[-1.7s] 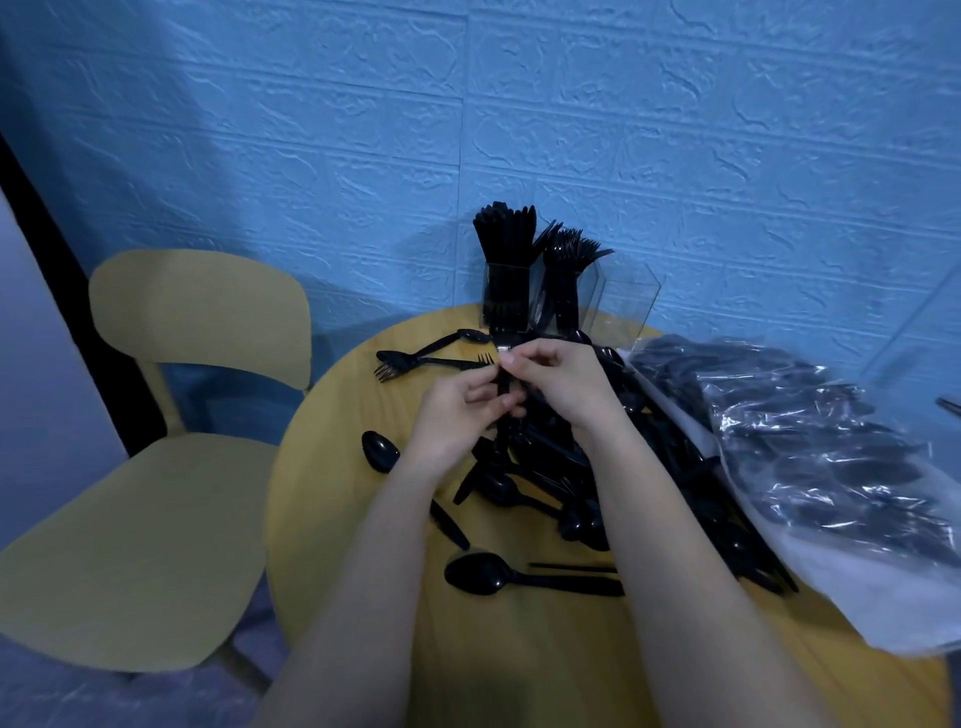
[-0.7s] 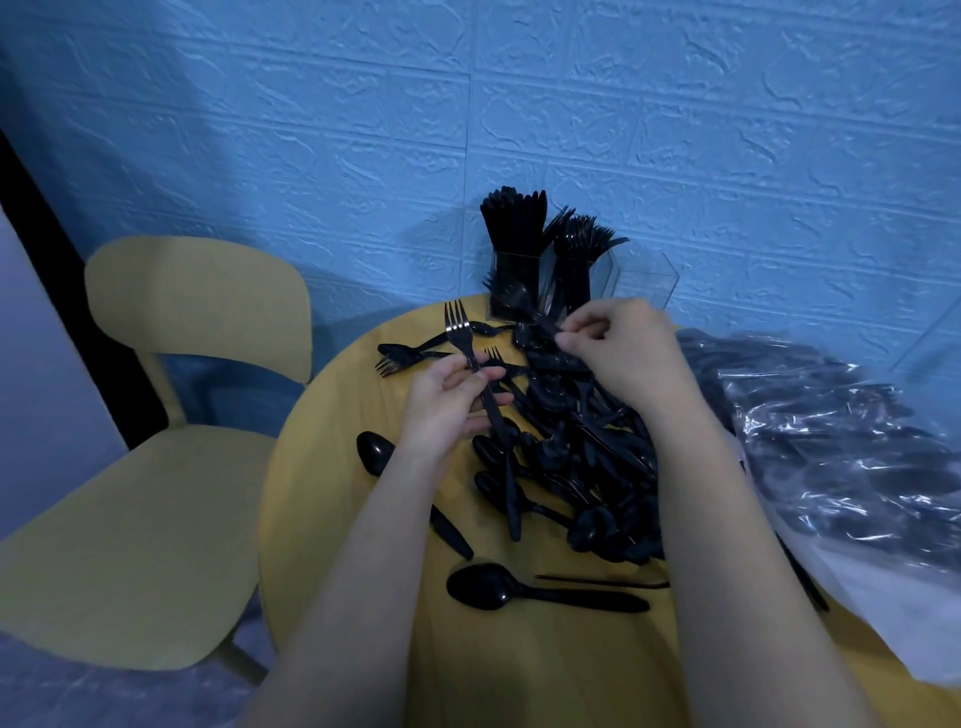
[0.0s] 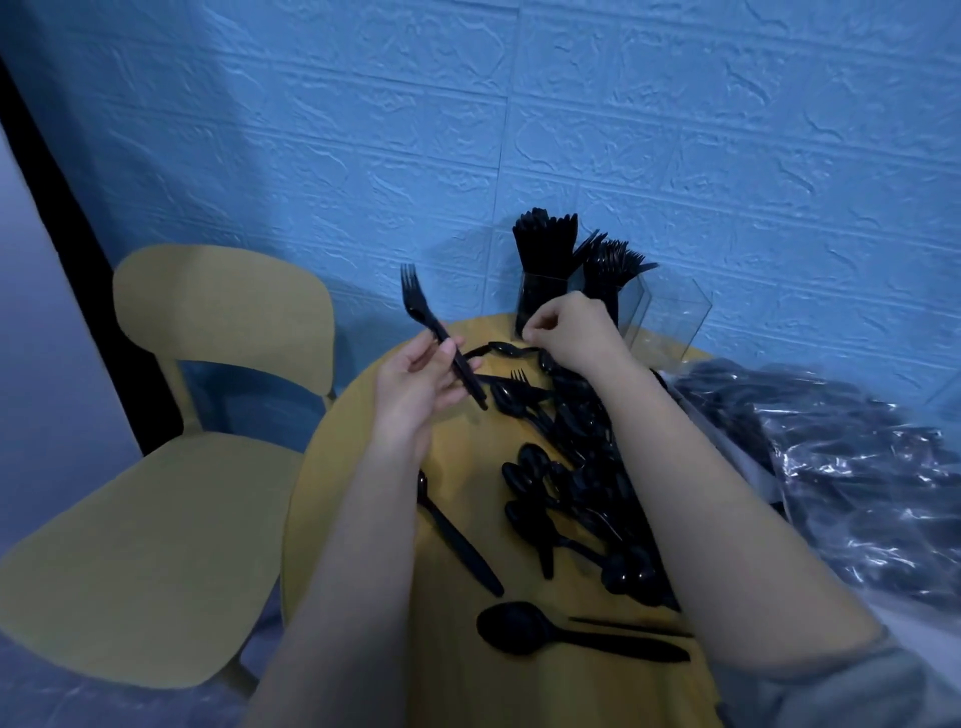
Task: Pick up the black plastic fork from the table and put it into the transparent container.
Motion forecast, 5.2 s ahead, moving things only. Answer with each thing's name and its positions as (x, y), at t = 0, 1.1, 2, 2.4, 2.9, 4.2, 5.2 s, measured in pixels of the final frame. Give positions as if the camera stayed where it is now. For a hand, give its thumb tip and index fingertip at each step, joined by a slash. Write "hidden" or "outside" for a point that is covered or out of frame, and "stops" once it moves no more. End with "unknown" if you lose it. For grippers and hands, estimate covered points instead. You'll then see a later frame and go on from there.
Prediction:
bunch of black plastic forks: (444, 339) (455, 351) (466, 351) (466, 350) (507, 354) (515, 356) (520, 375)
black plastic fork: (532, 404) (532, 404) (538, 409) (553, 391) (530, 350) hidden hidden
left hand: (451, 346)/(449, 328) (465, 354)/(464, 344) (480, 363)/(478, 347) (479, 360)/(477, 344) (518, 369)/(519, 351) (523, 369)/(523, 354) (528, 377)/(535, 367)
right hand: (528, 329)/(521, 333) (514, 338)/(514, 341) (534, 388)/(546, 394) (538, 367)/(545, 375) (527, 326)/(528, 332) (520, 349)/(519, 349) (632, 371)/(635, 372)

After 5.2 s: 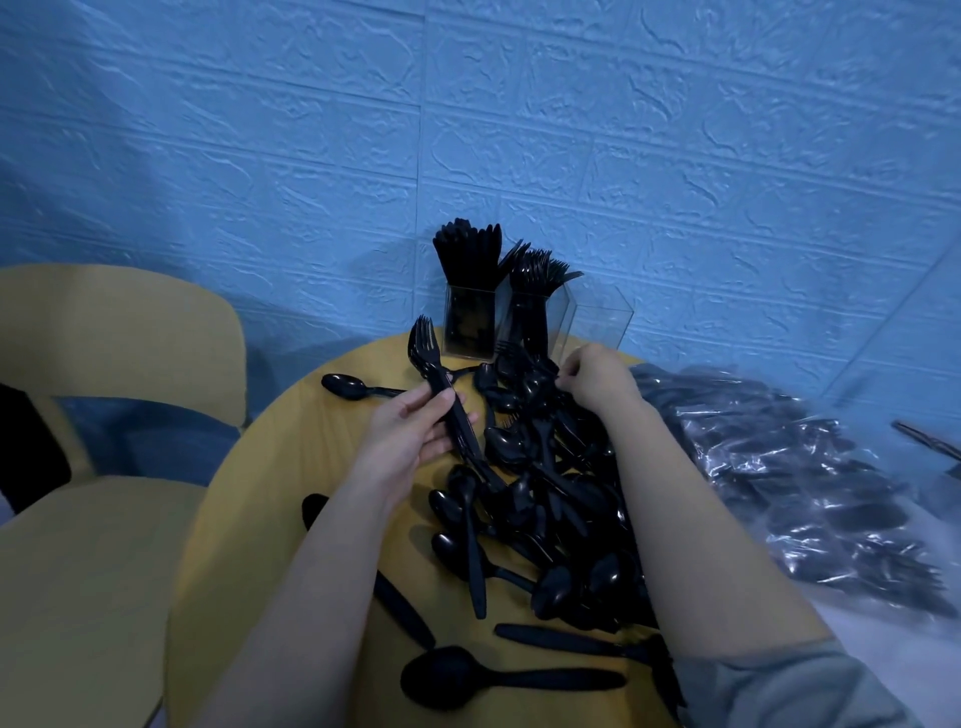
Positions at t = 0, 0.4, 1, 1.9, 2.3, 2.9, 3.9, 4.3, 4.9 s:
bunch of black plastic forks: (444, 393) (446, 387) (460, 387) (457, 382) (460, 385) (484, 389) (473, 397) (472, 404) (519, 467)
black plastic fork: (562, 393) (548, 351) (470, 368) hidden hidden hidden hidden hidden hidden
black plastic fork: hidden hidden hidden (522, 420) (536, 392) (499, 380) hidden hidden hidden
left hand: (453, 396)/(460, 384) (459, 392)/(463, 377) (469, 387)/(480, 375) (461, 390)/(471, 376) (466, 392)/(473, 383) (490, 389)/(504, 378) (482, 407)/(493, 394) (480, 413)/(489, 395) (531, 480)/(538, 459)
right hand: (562, 380)/(566, 380) (551, 353)/(550, 351) (471, 379)/(472, 387) (513, 412)/(519, 416) (539, 335)/(546, 334) (502, 330)/(504, 331) (547, 545)/(560, 514) (579, 439)/(583, 453) (617, 632)/(613, 615)

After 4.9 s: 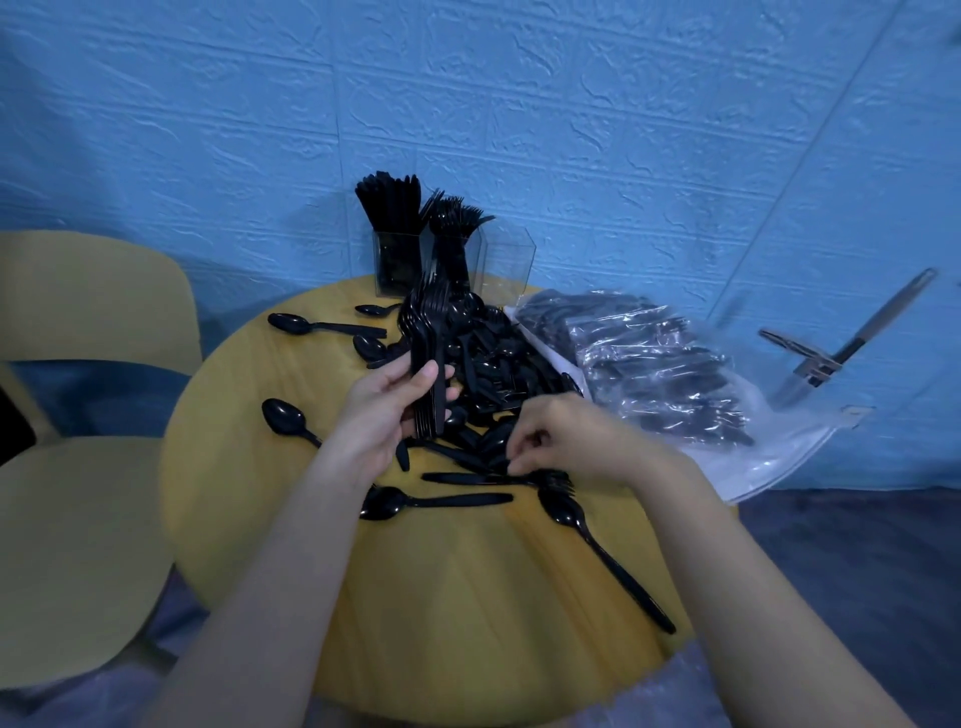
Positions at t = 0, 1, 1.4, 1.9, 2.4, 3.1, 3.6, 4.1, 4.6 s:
bunch of black plastic forks: (428, 357) (458, 401) (453, 368) (471, 252) (484, 177) (485, 192) (480, 200) (472, 218) (454, 229)
black plastic fork: (499, 479) (466, 403) hidden hidden hidden hidden hidden hidden hidden
left hand: (437, 365)/(443, 352) (462, 405)/(482, 395) (469, 372)/(481, 358) (477, 267)/(484, 264) (472, 204)/(478, 214) (442, 237)/(456, 211) (438, 226)/(452, 203) (448, 226)/(455, 226) (412, 304)/(409, 292)
right hand: (505, 466)/(505, 458) (487, 393)/(461, 378) (482, 336)/(482, 341) (461, 236)/(466, 256) (472, 180)/(480, 186) (475, 188)/(480, 198) (470, 200)/(478, 202) (451, 221)/(470, 222) (449, 224)/(458, 227)

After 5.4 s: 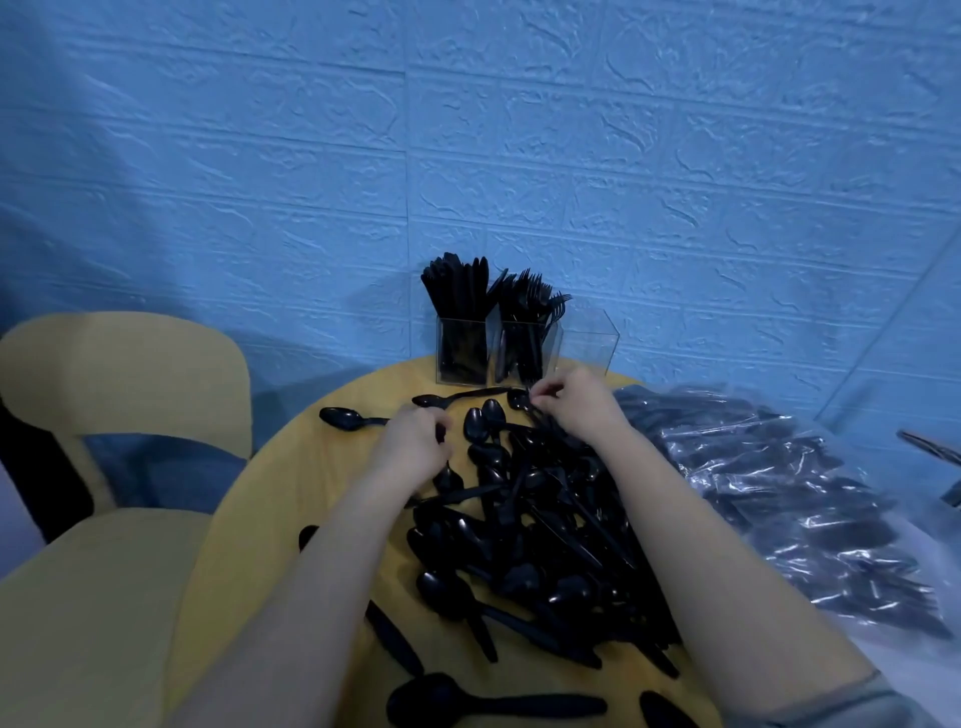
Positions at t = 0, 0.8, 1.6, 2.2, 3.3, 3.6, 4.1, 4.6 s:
bunch of black plastic forks: hidden hidden (486, 395) (485, 428) (532, 416) (531, 428) (541, 436) (545, 444)
left hand: (451, 440)/(451, 419) (493, 449)/(496, 437) (500, 399)/(507, 396) (491, 403)/(493, 409) (533, 406)/(540, 378) (534, 414)/(543, 402) (545, 418)/(558, 406) (550, 427)/(569, 414)
right hand: (534, 397)/(528, 396) (511, 398)/(513, 395) (521, 343)/(526, 337) (530, 413)/(534, 403) (542, 367)/(546, 361) (607, 455)/(609, 446) (614, 481)/(630, 478) (613, 487)/(630, 465)

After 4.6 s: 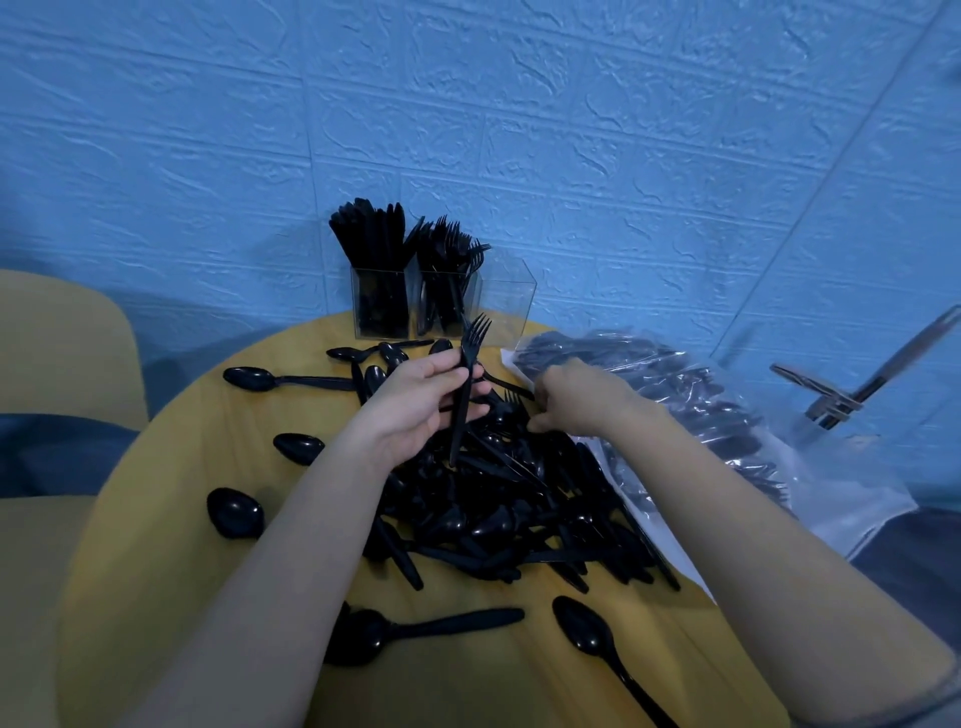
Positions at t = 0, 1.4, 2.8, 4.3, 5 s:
bunch of black plastic forks: (464, 387) (481, 422) (497, 415) (451, 401) (373, 372)
left hand: (468, 371)/(486, 357) (483, 414)/(499, 388) (496, 427)/(519, 405) (454, 394)/(466, 369) (382, 375)/(386, 356)
right hand: (531, 426)/(546, 405) (489, 369)/(489, 354) (506, 363)/(501, 362) (444, 366)/(456, 368) (462, 413)/(460, 401)

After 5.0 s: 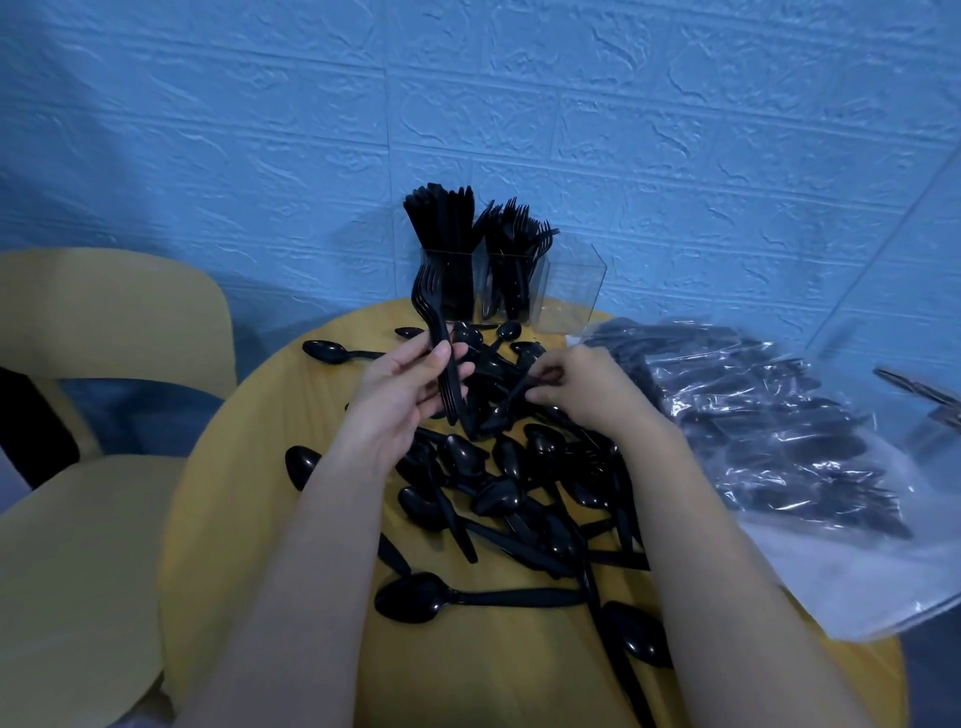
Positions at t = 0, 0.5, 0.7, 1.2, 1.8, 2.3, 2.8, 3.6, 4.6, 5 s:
bunch of black plastic forks: (441, 345) (478, 358) (502, 364) (443, 347) (432, 345) (431, 346) (426, 344) (460, 356) (500, 376) (527, 393)
black plastic fork: (538, 393) (553, 373) (513, 372) hidden hidden hidden hidden hidden hidden hidden
black plastic fork: hidden hidden hidden hidden hidden hidden hidden hidden (541, 362) (539, 382)
left hand: (450, 349)/(455, 331) (485, 359)/(496, 340) (507, 375)/(522, 359) (452, 354)/(459, 342) (440, 350)/(446, 337) (439, 351)/(445, 339) (433, 348)/(439, 336) (467, 363)/(470, 351) (509, 376)/(517, 359) (538, 390)/(549, 373)
right hand: (526, 394)/(524, 383) (564, 284)/(550, 286) (541, 308)/(540, 301) (504, 401)/(514, 375) (577, 362)/(567, 358) (524, 402)/(525, 399) (514, 361)/(514, 361) (583, 367)/(575, 356) (560, 316)/(551, 318) (553, 321)/(548, 307)

